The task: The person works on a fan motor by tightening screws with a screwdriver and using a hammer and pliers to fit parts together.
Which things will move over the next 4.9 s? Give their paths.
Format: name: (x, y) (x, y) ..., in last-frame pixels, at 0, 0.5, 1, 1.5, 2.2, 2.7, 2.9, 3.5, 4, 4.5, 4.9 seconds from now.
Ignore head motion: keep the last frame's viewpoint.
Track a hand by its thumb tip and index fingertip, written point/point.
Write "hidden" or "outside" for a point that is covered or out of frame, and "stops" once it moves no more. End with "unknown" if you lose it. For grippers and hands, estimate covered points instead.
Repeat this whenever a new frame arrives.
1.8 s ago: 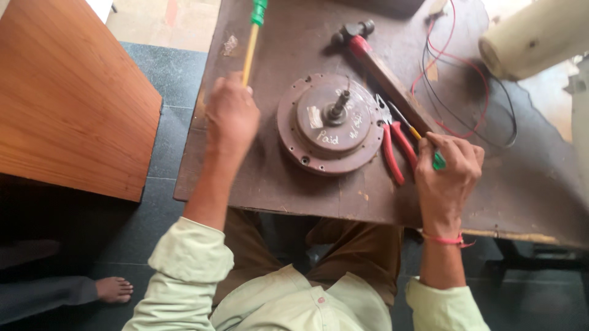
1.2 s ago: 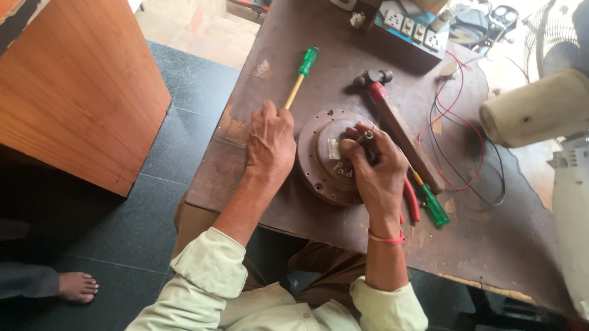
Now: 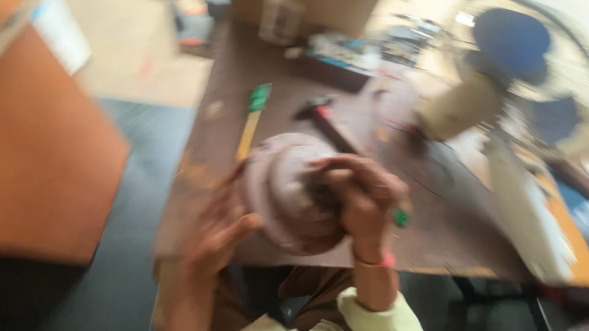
round brown fan motor: (296, 193) (285, 189) (300, 192) (280, 200) (279, 213) (296, 209) (298, 204) (299, 186) (303, 190) (292, 191) (290, 185)
left hand: (256, 218)/(240, 158) (296, 245)/(244, 156) (297, 237)/(258, 160) (211, 201)/(259, 166) (216, 203)/(257, 175) (224, 203)/(274, 166) (256, 230)/(247, 159) (323, 221)/(244, 152) (322, 222)/(268, 143) (307, 220)/(317, 150) (305, 207)/(318, 144)
right hand: (334, 167)/(324, 157) (328, 165)/(321, 159) (346, 169)/(339, 162) (321, 180)/(319, 166) (302, 193)/(298, 184) (336, 178)/(329, 171) (348, 171)/(339, 166) (339, 163)/(321, 162) (346, 179)/(340, 171) (345, 190)/(348, 177) (355, 189)/(354, 179)

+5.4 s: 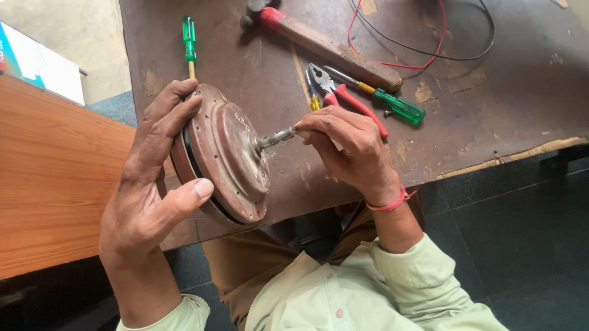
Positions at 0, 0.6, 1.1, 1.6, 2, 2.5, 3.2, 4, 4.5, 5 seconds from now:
left hand: (202, 191)/(198, 103) (187, 184)/(184, 101) (179, 182)/(180, 99) (190, 180)/(185, 101) (215, 178)/(203, 105) (209, 190)/(204, 113) (205, 183)/(200, 106) (191, 182)/(188, 100) (186, 176)/(184, 105) (174, 168)/(176, 99)
right hand: (306, 131)/(301, 122) (297, 128)/(289, 117) (295, 125)/(291, 116) (295, 124)/(298, 122) (303, 126)/(302, 129) (301, 136)/(302, 131) (311, 133)/(306, 122) (311, 128)/(315, 107) (307, 134)/(306, 124) (294, 137)/(296, 133)

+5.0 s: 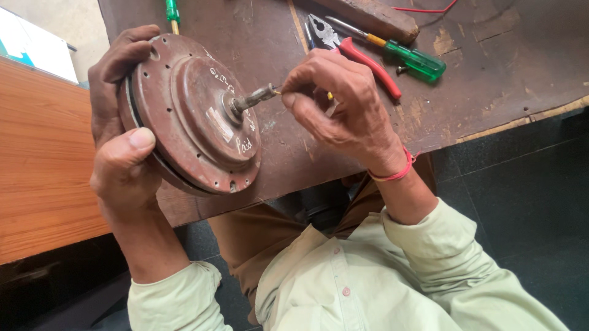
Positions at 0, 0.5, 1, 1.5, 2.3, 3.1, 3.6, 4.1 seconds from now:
round brown fan motor: (193, 114) (196, 115) (190, 118) (192, 122) (197, 123) (190, 127) stops
wooden-handled hammer with red band: (359, 11) (359, 11) outside outside (368, 133) (397, 111) (391, 118) (345, 142)
left hand: (150, 135)/(147, 54) (154, 135)/(156, 50) (159, 146)/(144, 52) (174, 141)/(140, 59) (167, 155)/(141, 60) (164, 170)/(143, 69) (165, 165)/(141, 68) (217, 175)/(137, 66)
right hand: (290, 97)/(291, 91) (288, 92)/(282, 89) outside outside (368, 132)/(359, 88) (386, 120)/(375, 84) (398, 114)/(388, 75) (358, 144)/(353, 96)

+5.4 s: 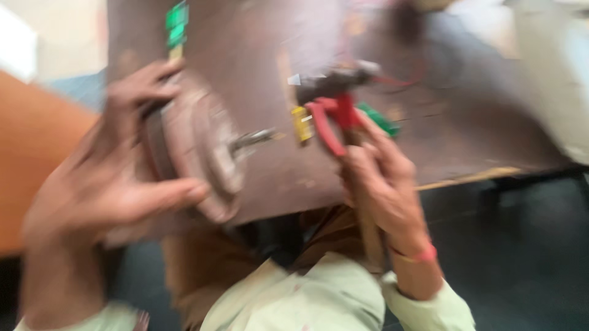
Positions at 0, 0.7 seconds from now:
wooden-handled hammer with red band: (354, 152) (352, 74)
left hand: (198, 194)/(162, 89) (190, 175)/(160, 77)
right hand: (350, 151)/(355, 107) (330, 70)/(322, 51)

